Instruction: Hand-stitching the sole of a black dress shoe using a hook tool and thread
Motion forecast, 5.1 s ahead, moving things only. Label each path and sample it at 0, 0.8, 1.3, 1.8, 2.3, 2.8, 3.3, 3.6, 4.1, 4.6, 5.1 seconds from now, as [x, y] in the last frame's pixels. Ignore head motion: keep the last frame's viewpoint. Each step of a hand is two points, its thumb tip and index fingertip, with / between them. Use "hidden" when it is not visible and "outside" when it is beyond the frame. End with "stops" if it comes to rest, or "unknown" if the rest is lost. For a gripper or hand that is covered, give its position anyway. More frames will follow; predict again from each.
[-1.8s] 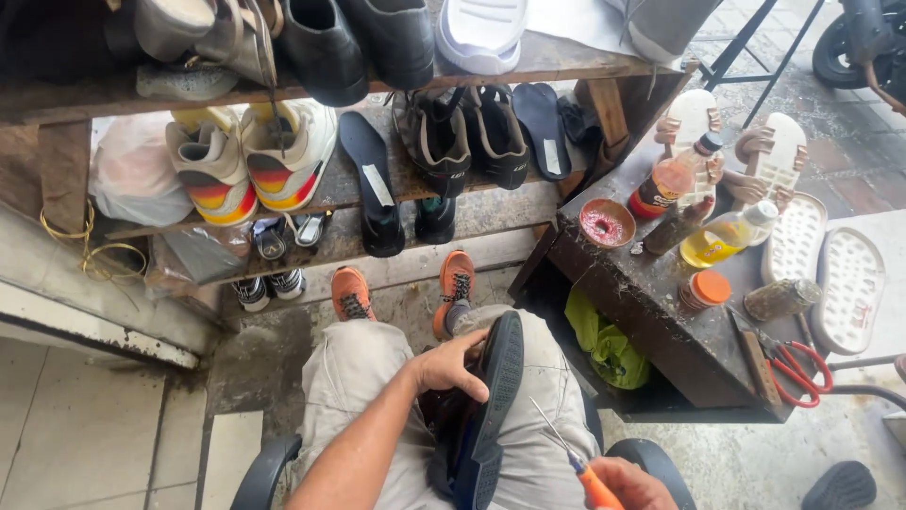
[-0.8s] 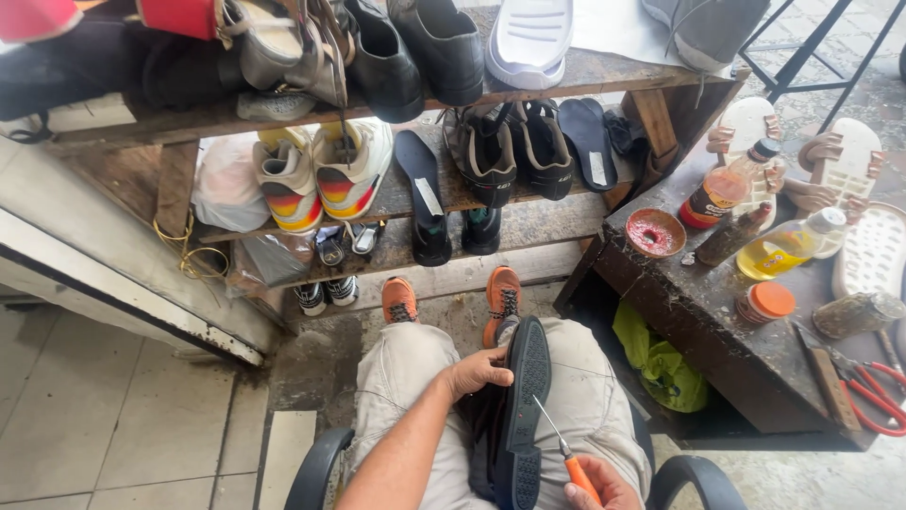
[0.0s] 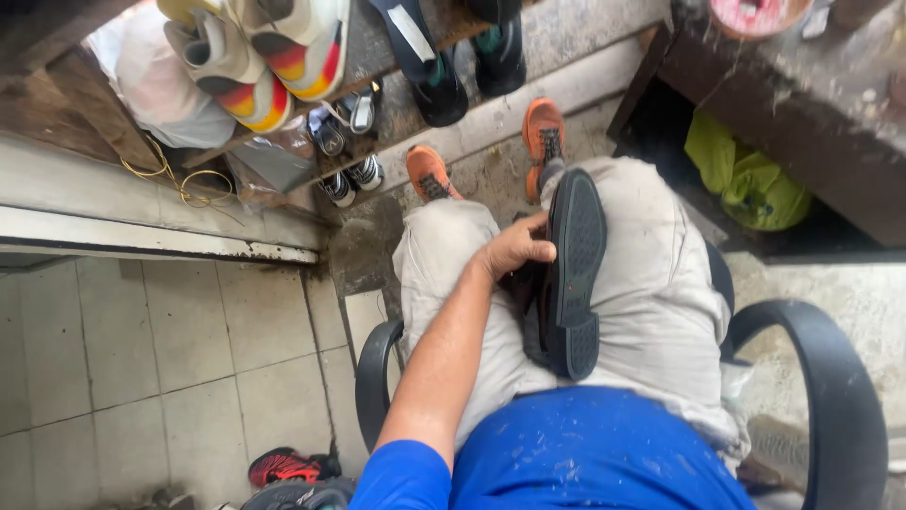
black dress shoe: [566, 273] [577, 269] [579, 264] [583, 268] [579, 283] [584, 286] [583, 272] [587, 271] [585, 272] [578, 271] [577, 268]
orange-handled hook awl: hidden [652, 300] [650, 288] [645, 302] [789, 247] [669, 305] [674, 333] [656, 323] [661, 319] [661, 285] [646, 268]
left hand: [560, 257]/[572, 218] [566, 260]/[589, 216] [564, 259]/[591, 216] [563, 259]/[587, 220] [563, 264]/[584, 222] [564, 270]/[584, 230] [560, 272]/[587, 223] [561, 273]/[589, 224] [556, 262]/[592, 222] [569, 265]/[585, 216] [575, 266]/[586, 216]
right hand: [717, 330]/[719, 305] [648, 324]/[648, 291] [647, 316]/[634, 285] [651, 327]/[648, 290] [772, 270]/[790, 239] [665, 331]/[669, 295] [674, 359]/[676, 321] [657, 346]/[656, 311] [671, 342]/[658, 304] [680, 302]/[658, 275] [664, 282]/[645, 261]

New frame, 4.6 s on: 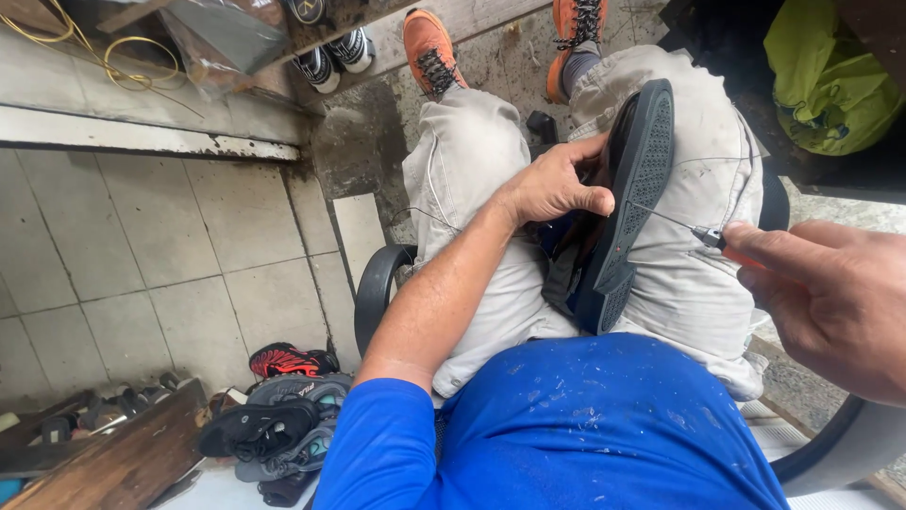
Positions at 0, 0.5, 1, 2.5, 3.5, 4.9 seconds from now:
black dress shoe: [617, 210] [616, 204] [615, 203] [609, 205] [640, 209] hidden
orange-handled hook awl: [729, 244] [718, 223] [730, 227] [709, 227] [797, 244] [811, 257]
left hand: [611, 205]/[635, 135] [618, 205]/[635, 135] [612, 201]/[638, 141] [605, 199]/[627, 155] [581, 263]/[551, 263] unknown
right hand: [750, 268]/[728, 231] [740, 245]/[717, 214] [731, 237]/[718, 215] [705, 234]/[699, 226] [810, 265]/[797, 226] outside

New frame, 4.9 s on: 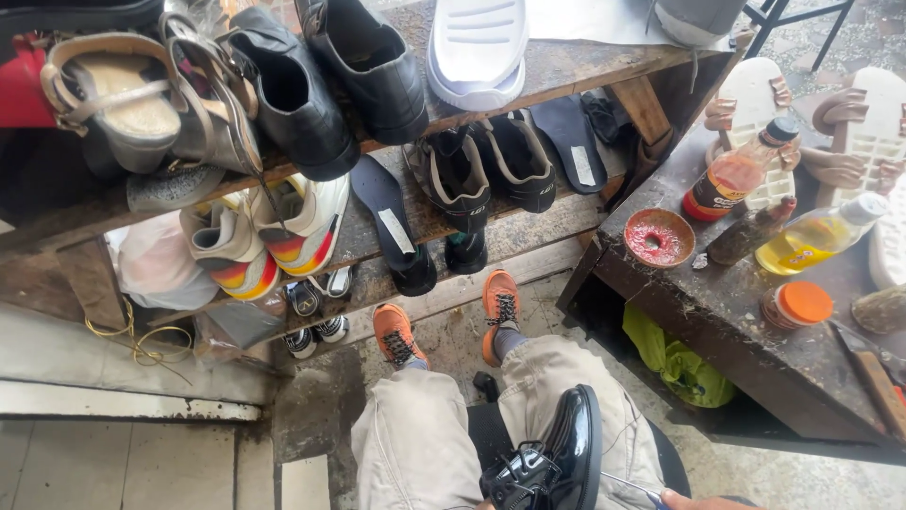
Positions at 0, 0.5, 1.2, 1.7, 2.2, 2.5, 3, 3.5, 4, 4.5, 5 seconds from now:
black dress shoe: hidden hidden [546, 437] [549, 452] [546, 480] [543, 475] [542, 475] [538, 449] [541, 456] [548, 453] [548, 458]
orange-handled hook awl: [665, 500] [646, 495] hidden hidden hidden hidden outside [680, 494] [677, 507] hidden hidden
thin black stitching thread: hidden hidden hidden hidden hidden hidden hidden [397, 467] [406, 493] outside outside
right hand: [733, 455]/[704, 415] [632, 470]/[615, 434] [594, 435]/[603, 449] [594, 431]/[626, 455] [587, 444]/[613, 464] [586, 441]/[614, 464] [589, 441]/[613, 465] [583, 426]/[597, 445] [597, 441]/[597, 461] [604, 445]/[596, 457] [605, 451]/[599, 467]

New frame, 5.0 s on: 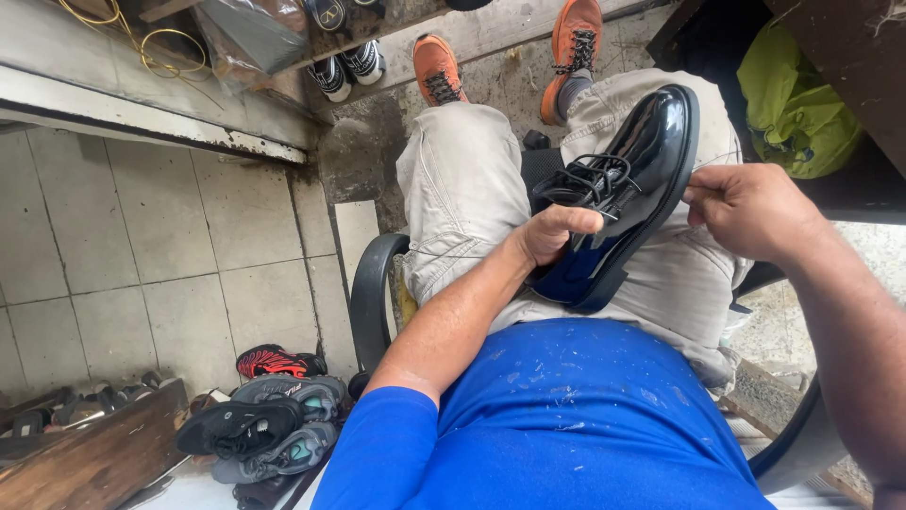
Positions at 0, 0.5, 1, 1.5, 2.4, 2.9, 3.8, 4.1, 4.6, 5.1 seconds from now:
black dress shoe: [620, 198] [616, 194] [620, 196] [616, 195] [614, 192] [612, 198] [605, 200] [601, 203] [612, 195] [614, 196]
orange-handled hook awl: hidden hidden hidden [779, 264] [808, 262] [799, 239] [785, 199] [727, 242] [650, 298] [650, 298]
thin black stitching thread: [460, 255] [451, 256] [500, 233] [513, 238] [461, 253] [462, 257] [676, 192] [671, 220] [691, 156] [690, 154]
left hand: [596, 225]/[625, 224] [570, 232]/[596, 223] [476, 247]/[471, 251] [464, 244]/[479, 245] [633, 233]/[628, 230] [633, 238]/[653, 223] [580, 226]/[592, 199] [561, 213]/[573, 194] [550, 206]/[570, 189] [561, 215]/[576, 200]
right hand: [696, 193]/[681, 210] [693, 192]/[680, 186] [706, 185]/[701, 195] [711, 179]/[701, 187] [712, 193]/[696, 208] [716, 196]/[697, 200] [661, 207]/[743, 211] [683, 260]/[714, 213] [721, 174]/[766, 149] [716, 172]/[746, 156]

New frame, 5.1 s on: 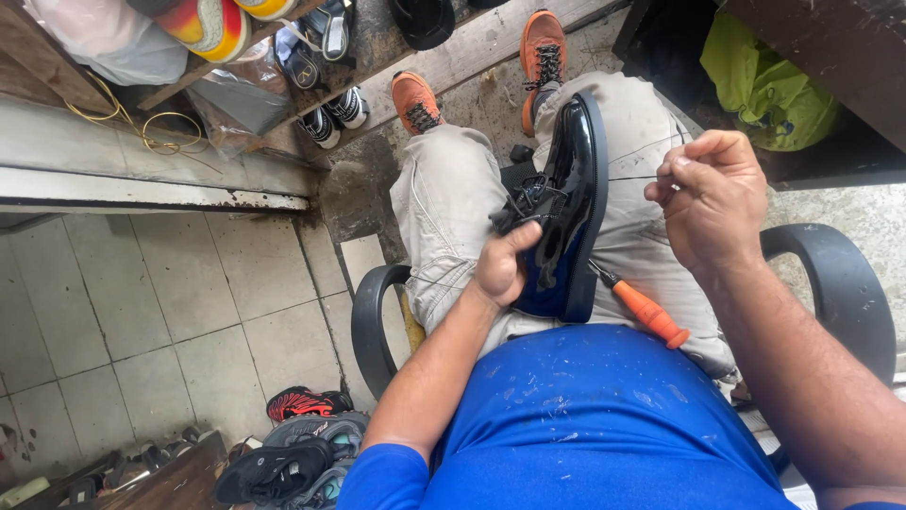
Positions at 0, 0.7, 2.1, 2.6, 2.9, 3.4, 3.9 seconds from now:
black dress shoe: [563, 210] [534, 214] stops
thin black stitching thread: [644, 156] [615, 158] [556, 184] [549, 174] [553, 170] [536, 178] [573, 190]
left hand: [538, 229]/[552, 213] [542, 217]/[543, 214] [535, 175]/[531, 182] [533, 178]/[529, 177] [526, 176]/[525, 180] [526, 175]/[526, 181] [566, 208]/[550, 171]
right hand: [673, 168]/[696, 150] [632, 170]/[663, 139] [554, 170]/[578, 133] [552, 170]/[579, 136] [547, 174]/[571, 138] [541, 178]/[568, 139] [601, 189]/[592, 165]

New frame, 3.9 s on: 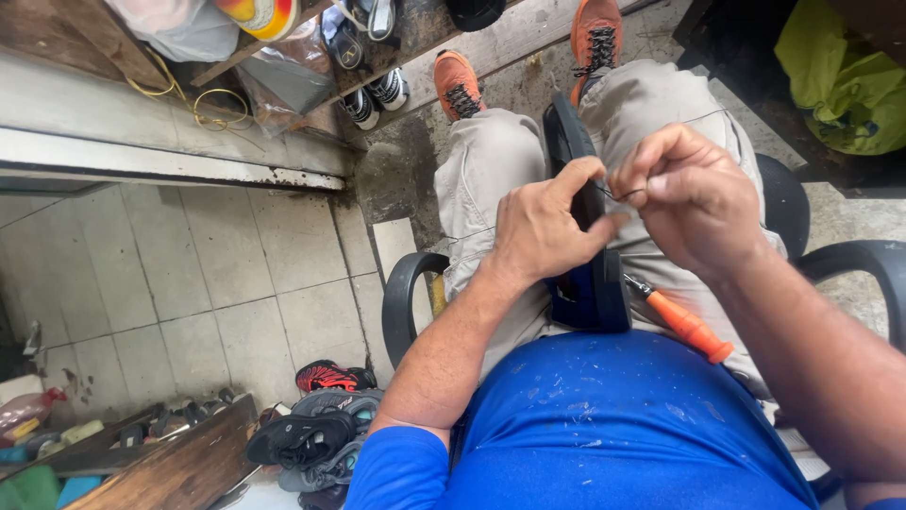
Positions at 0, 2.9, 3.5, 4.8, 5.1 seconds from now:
black dress shoe: [583, 220] [602, 224] [597, 231] [600, 206] [611, 203]
orange-handled hook awl: [671, 312] [671, 312] [671, 312] [702, 308] [764, 311]
thin black stitching thread: [623, 194] hidden [621, 228] [702, 160] [702, 160]
left hand: [612, 212]/[599, 171] [539, 262]/[513, 265] [472, 379]/[461, 407] [620, 218]/[609, 86] [597, 219]/[593, 107]
right hand: [655, 195]/[647, 170] [829, 193]/[868, 111] [602, 207]/[659, 171] [719, 323]/[706, 301] [780, 340]/[788, 303]

